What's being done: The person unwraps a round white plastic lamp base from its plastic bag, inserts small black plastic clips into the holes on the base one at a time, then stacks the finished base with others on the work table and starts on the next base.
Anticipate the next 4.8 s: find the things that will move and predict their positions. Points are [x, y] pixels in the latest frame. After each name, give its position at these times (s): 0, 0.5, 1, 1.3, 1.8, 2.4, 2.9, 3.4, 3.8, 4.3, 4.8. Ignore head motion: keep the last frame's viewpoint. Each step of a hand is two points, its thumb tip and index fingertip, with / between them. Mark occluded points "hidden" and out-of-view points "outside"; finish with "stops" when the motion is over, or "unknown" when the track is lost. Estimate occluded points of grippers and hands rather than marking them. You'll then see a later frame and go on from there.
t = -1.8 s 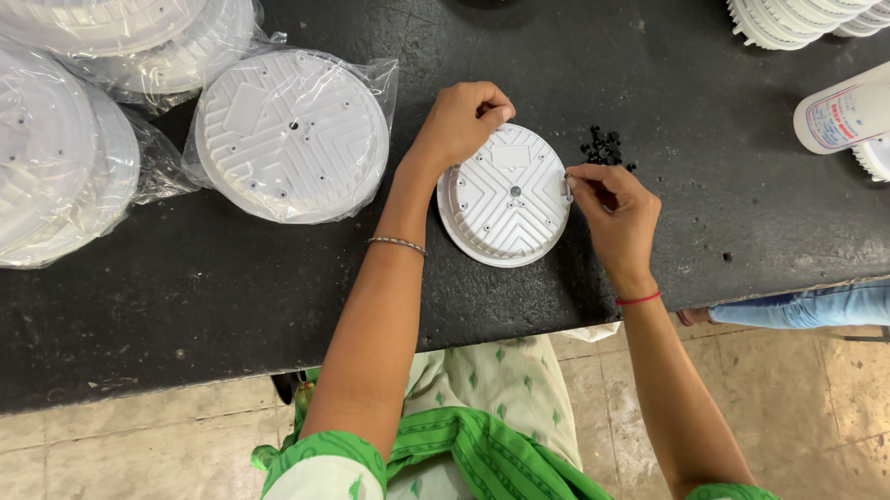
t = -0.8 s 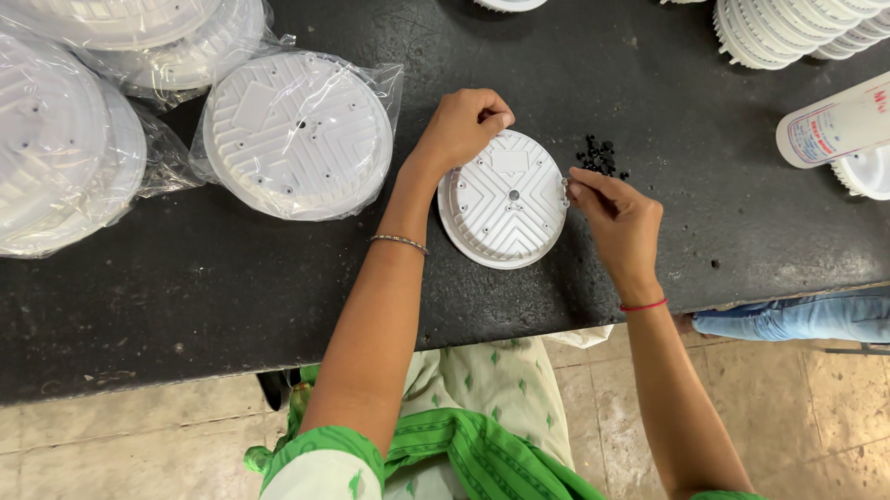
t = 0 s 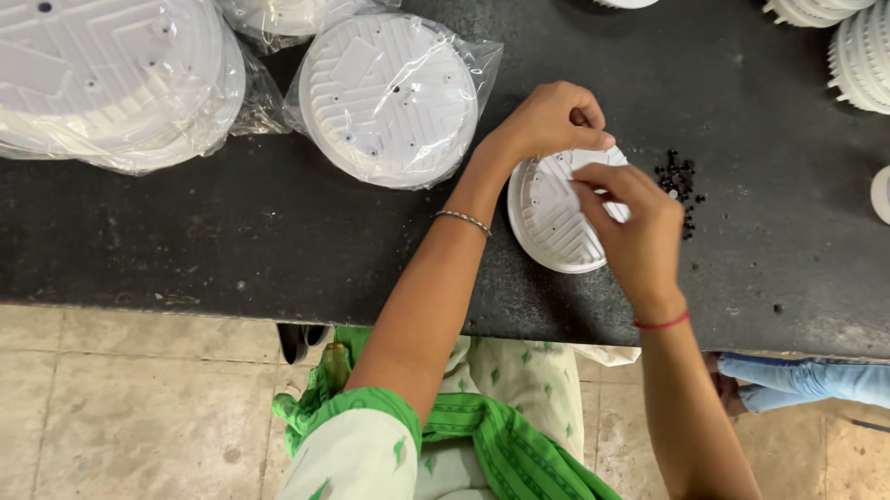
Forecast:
white round lamp base: [567, 207] [575, 209] [574, 209] [576, 210] [577, 208] [572, 204] [571, 204] [584, 167] [570, 166] [561, 174] [558, 176]
small metal screw: [580, 183] [539, 176] [538, 178] [538, 178] hidden hidden hidden hidden hidden hidden hidden
left hand: [607, 145]/[594, 131] [609, 147]/[595, 136] [610, 147]/[594, 137] [610, 148]/[594, 138] [611, 147]/[595, 137] [606, 143]/[592, 131] [606, 144]/[592, 132] [601, 104]/[586, 83] [579, 102]/[569, 90] [577, 107]/[566, 97] [574, 113]/[565, 104]
right hand: [579, 190]/[583, 174] [549, 181]/[547, 168] [546, 188]/[547, 173] [547, 187]/[545, 173] [548, 185]/[544, 171] [554, 195]/[537, 168] [553, 191]/[543, 165] [526, 212]/[520, 195] [512, 217]/[502, 198] [498, 239]/[499, 223] [533, 238]/[533, 230]

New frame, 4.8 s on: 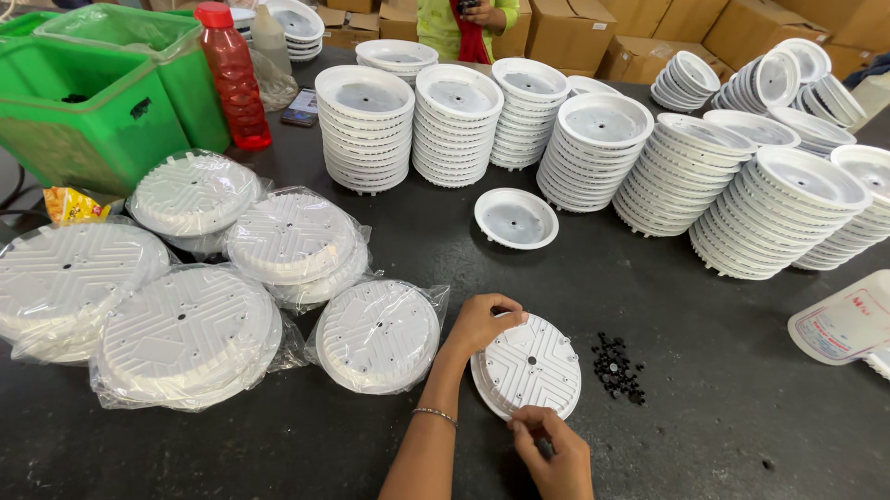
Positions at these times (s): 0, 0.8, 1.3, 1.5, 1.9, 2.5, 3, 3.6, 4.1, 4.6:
small metal screw: hidden hidden hidden hidden [521, 395] [501, 385] hidden hidden hidden hidden
left hand: [523, 318]/[517, 313] [522, 324]/[518, 316] [524, 324]/[519, 315] [529, 323]/[524, 317] [537, 322]/[530, 320] [540, 323]/[532, 319] [535, 324]/[528, 318] stops
right hand: [519, 428]/[518, 420] [516, 428]/[516, 414] [522, 423]/[524, 412] [531, 421]/[534, 414] [525, 399]/[527, 391] [508, 390]/[506, 378] [505, 388]/[501, 379] [508, 402]/[497, 380] [504, 405]/[494, 380] [502, 398]/[495, 379]

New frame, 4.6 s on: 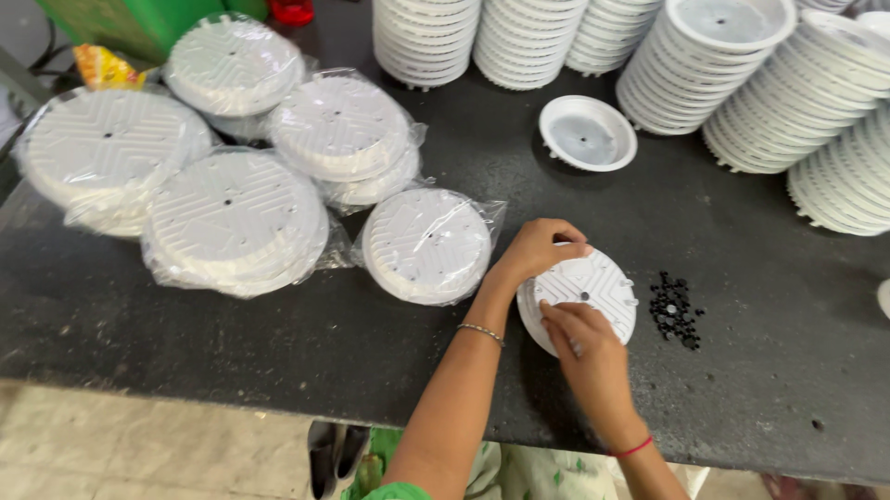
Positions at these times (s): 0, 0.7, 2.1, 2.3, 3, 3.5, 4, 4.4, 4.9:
white round lamp base: [577, 301] [575, 307] [566, 307] [567, 306] [570, 307] [570, 307] [576, 307] [573, 307] [593, 287]
small black plastic clip: hidden hidden hidden hidden [704, 319] [706, 317] [657, 296] [734, 325] [729, 326]
left hand: [587, 252]/[580, 244] [587, 256]/[581, 248] [578, 258]/[575, 249] [578, 258]/[575, 248] [583, 258]/[578, 248] [585, 259]/[580, 249] [590, 258]/[584, 249] [588, 260]/[584, 248] [601, 238]/[596, 202]
right hand: [549, 324]/[544, 305] [548, 316]/[545, 308] [729, 345]/[735, 335] [717, 322]/[722, 311] [709, 322]/[714, 315] [712, 324]/[719, 313] [662, 307]/[668, 294] [739, 329]/[747, 319] [644, 333]/[626, 319]

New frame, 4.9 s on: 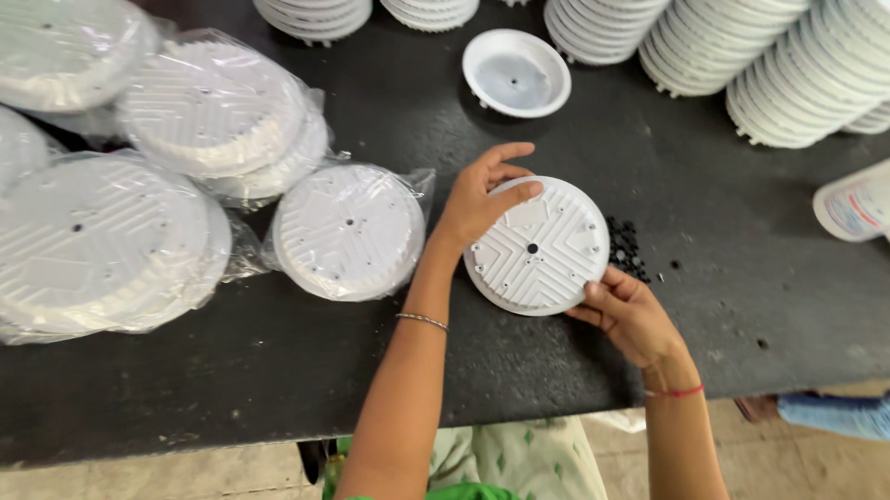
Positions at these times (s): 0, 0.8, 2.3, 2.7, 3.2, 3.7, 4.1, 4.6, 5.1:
white round lamp base: [537, 246] [528, 61] [520, 73] stops
white round lamp base: [348, 232] [348, 232] [348, 232] [348, 232] [346, 250] [548, 250] [583, 273] [553, 310] [580, 338]
clear plastic bag: [350, 231] [350, 231] [350, 231] [350, 231] [346, 247] [552, 248] [586, 276] [563, 315] [595, 344]
left hand: [538, 192]/[530, 152] [497, 146]/[488, 131] [508, 149]/[504, 135] [543, 167]/[541, 155] [535, 176]/[534, 166] [523, 156]/[524, 147] [529, 249]/[541, 195] [522, 269]/[521, 218] [568, 335]/[575, 301]
right hand: [594, 282]/[576, 270] [536, 107]/[523, 95] [566, 286]/[526, 157] [410, 217]/[434, 167] [376, 217]/[401, 204] [622, 247]/[588, 228] [595, 300]/[567, 273] [587, 305]/[552, 252] [588, 342]/[586, 295]

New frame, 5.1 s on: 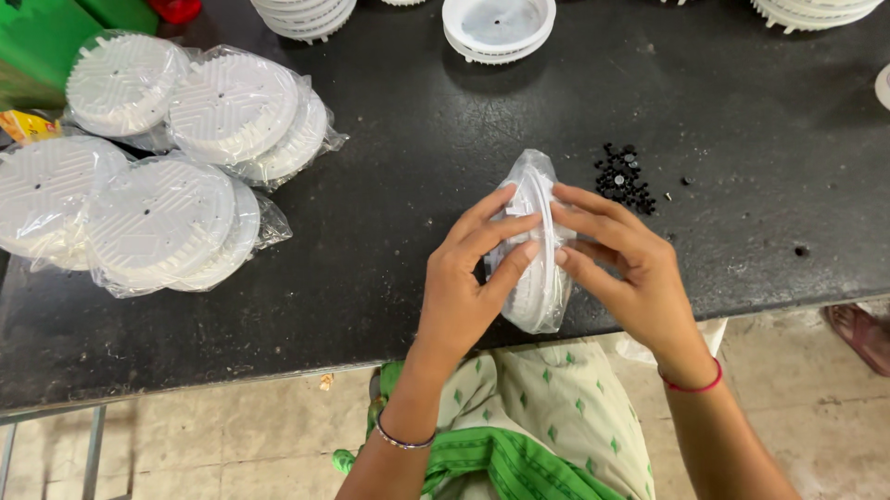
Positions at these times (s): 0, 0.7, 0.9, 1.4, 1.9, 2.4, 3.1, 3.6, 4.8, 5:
white round lamp base: [533, 246] [533, 256] [508, 257] [489, 248] [503, 257] [508, 252] [520, 187] stops
clear plastic bag: [533, 243] [544, 255] [525, 253] [513, 246] [539, 262] [515, 258] [375, 257] [512, 287] hidden hidden
left hand: [534, 250]/[535, 217] [468, 206]/[466, 211] [468, 197]/[468, 198] [536, 208]/[527, 206] [460, 208]/[445, 192] [417, 272]/[405, 285] [236, 263]/[253, 271] [456, 249]/[441, 244] [517, 384]/[514, 352] [504, 389]/[499, 354]
right hand: [563, 258]/[554, 213] [619, 234]/[614, 229] [593, 253]/[592, 244] [551, 253]/[552, 245] [596, 279]/[578, 257] [580, 257]/[572, 258] [548, 234]/[596, 162] [549, 292]/[549, 251] [618, 309]/[622, 306] [615, 323]/[620, 320]

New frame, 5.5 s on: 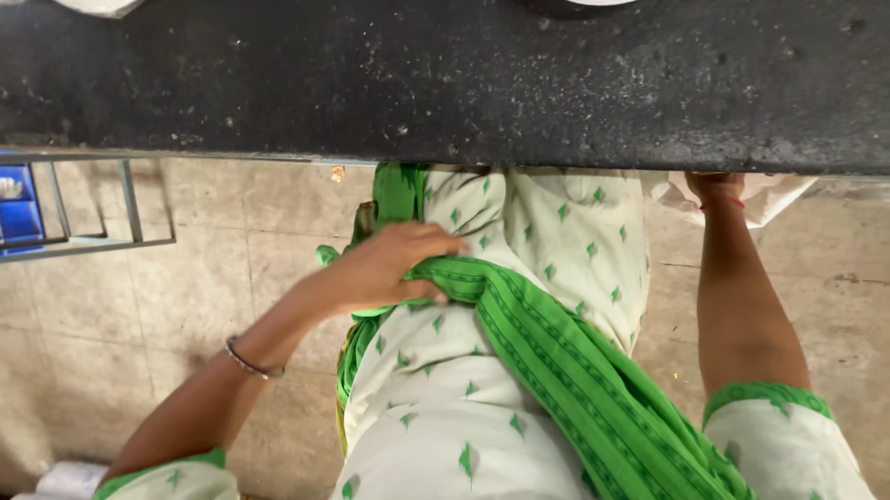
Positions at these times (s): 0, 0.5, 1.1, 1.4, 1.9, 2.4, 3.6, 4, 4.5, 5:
white round lamp base: [601, 1] [601, 1] [601, 1] [601, 1] [601, 1] [601, 1] outside outside outside outside
left hand: [445, 302]/[467, 252] [363, 325]/[385, 287] [348, 308]/[356, 295] [303, 342]/[325, 274] [345, 290]/[342, 269] [328, 276]/[330, 275] outside outside outside outside
right hand: [688, 159]/[702, 153] [700, 155]/[717, 150] [673, 150]/[700, 147] [689, 152]/[724, 145] [707, 155]/[737, 134] [642, 222]/[644, 199] outside outside outside outside

